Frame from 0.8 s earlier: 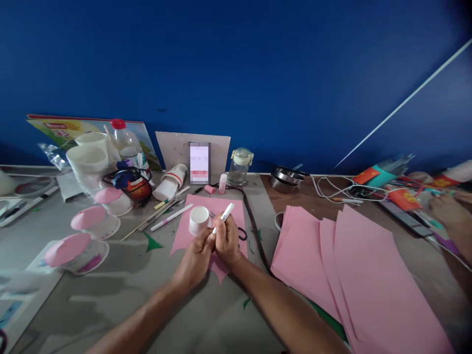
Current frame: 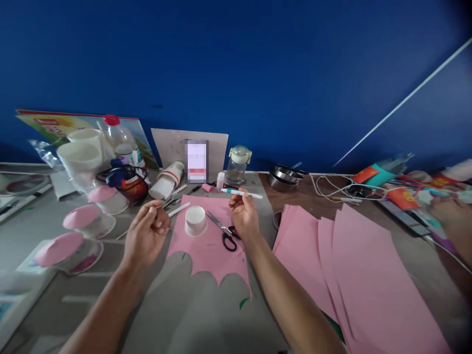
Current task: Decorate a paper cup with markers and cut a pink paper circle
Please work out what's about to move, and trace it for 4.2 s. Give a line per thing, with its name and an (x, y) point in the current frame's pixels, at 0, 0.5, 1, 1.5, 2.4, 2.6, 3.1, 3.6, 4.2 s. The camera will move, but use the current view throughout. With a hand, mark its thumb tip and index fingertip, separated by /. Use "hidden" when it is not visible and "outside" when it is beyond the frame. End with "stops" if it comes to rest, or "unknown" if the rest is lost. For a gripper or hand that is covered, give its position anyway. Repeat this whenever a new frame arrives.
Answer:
white paper cup: (195, 220) (192, 222) (191, 222) (184, 224) (180, 221) (180, 222) (182, 224) stops
white marker with teal band: (244, 194) (216, 214) (223, 215) (210, 238) stops
left hand: (162, 209)/(166, 206) (193, 231)/(192, 209) (190, 222)/(198, 213) (185, 222)/(194, 216) (180, 220)/(189, 211) (181, 221)/(192, 212) (184, 225)/(196, 210) stops
right hand: (244, 193)/(239, 192) (209, 219)/(207, 208) (220, 221)/(214, 206) (204, 235)/(198, 231) (201, 243)/(193, 229) (201, 244)/(192, 230) (203, 238)/(195, 231) stops

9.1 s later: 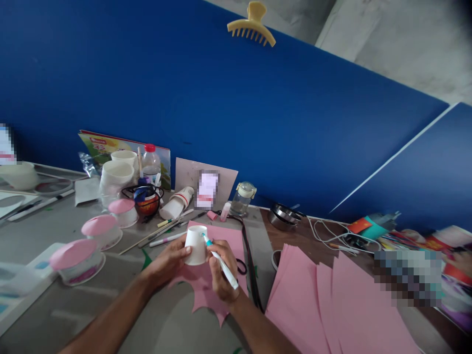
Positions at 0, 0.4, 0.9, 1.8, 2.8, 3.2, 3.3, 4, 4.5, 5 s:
white paper cup: (195, 246) (196, 245) (206, 244) (201, 244) stops
white marker with teal band: (222, 263) (228, 251) (223, 249) (220, 252) (216, 269) (216, 269) (216, 269) (219, 269) (222, 263) (224, 265)
left hand: (193, 249)/(205, 233) (192, 247)/(205, 235) (193, 247)/(204, 232) (206, 258)/(204, 234) (206, 258)/(206, 240) stops
right hand: (214, 260)/(207, 252) (220, 246)/(218, 232) (207, 251)/(217, 231) (209, 253)/(213, 235) (208, 265)/(200, 254) (209, 264)/(201, 254) (208, 263)/(201, 254) (212, 262)/(204, 254) (217, 256)/(208, 250) (217, 257)/(209, 253)

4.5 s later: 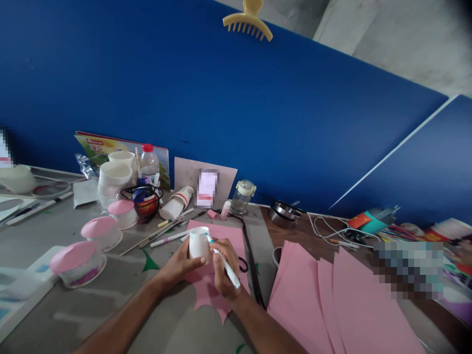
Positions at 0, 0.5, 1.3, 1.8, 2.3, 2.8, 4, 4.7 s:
white marker with teal band: (223, 262) (225, 263) (223, 263) (221, 265) (223, 264) (227, 251) (219, 264) (218, 265)
right hand: (218, 254)/(209, 249) (218, 256)/(210, 252) (217, 255)/(208, 252) (215, 259)/(207, 253) (216, 257)/(207, 252) (222, 247)/(219, 232) (213, 262)/(206, 248) (212, 262)/(205, 250)

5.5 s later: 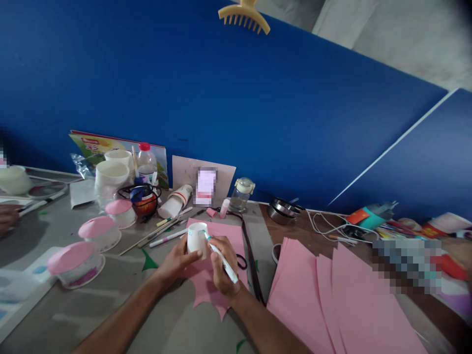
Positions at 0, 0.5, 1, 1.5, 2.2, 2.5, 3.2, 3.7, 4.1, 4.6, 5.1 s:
right hand: (215, 254)/(208, 243) (217, 254)/(209, 244) (210, 262)/(202, 249) (216, 254)/(208, 245) (215, 256)/(207, 245) (217, 255)/(211, 242) (211, 261)/(205, 243) (212, 260)/(207, 244) (212, 258)/(207, 244) (212, 257)/(206, 244) (216, 255)/(209, 245)

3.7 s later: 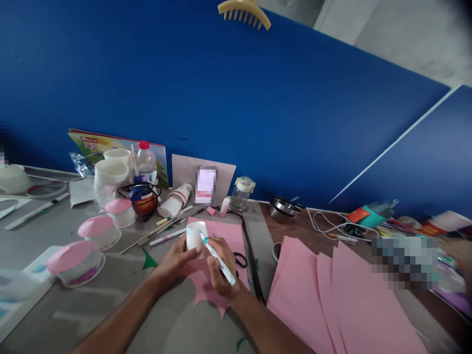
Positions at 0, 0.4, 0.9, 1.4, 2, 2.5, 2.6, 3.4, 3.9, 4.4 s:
white marker with teal band: (218, 260) (219, 259) (219, 259) (222, 259) (226, 252) (224, 256) (222, 258) (223, 255) (223, 255) (230, 248)
right hand: (212, 259)/(207, 243) (212, 257)/(207, 243) (212, 256)/(206, 243) (216, 254)/(209, 243) (220, 247)/(213, 238) (220, 252)/(212, 242) (218, 255)/(210, 243) (219, 252)/(211, 241) (218, 252)/(210, 241) (225, 246)/(220, 230)

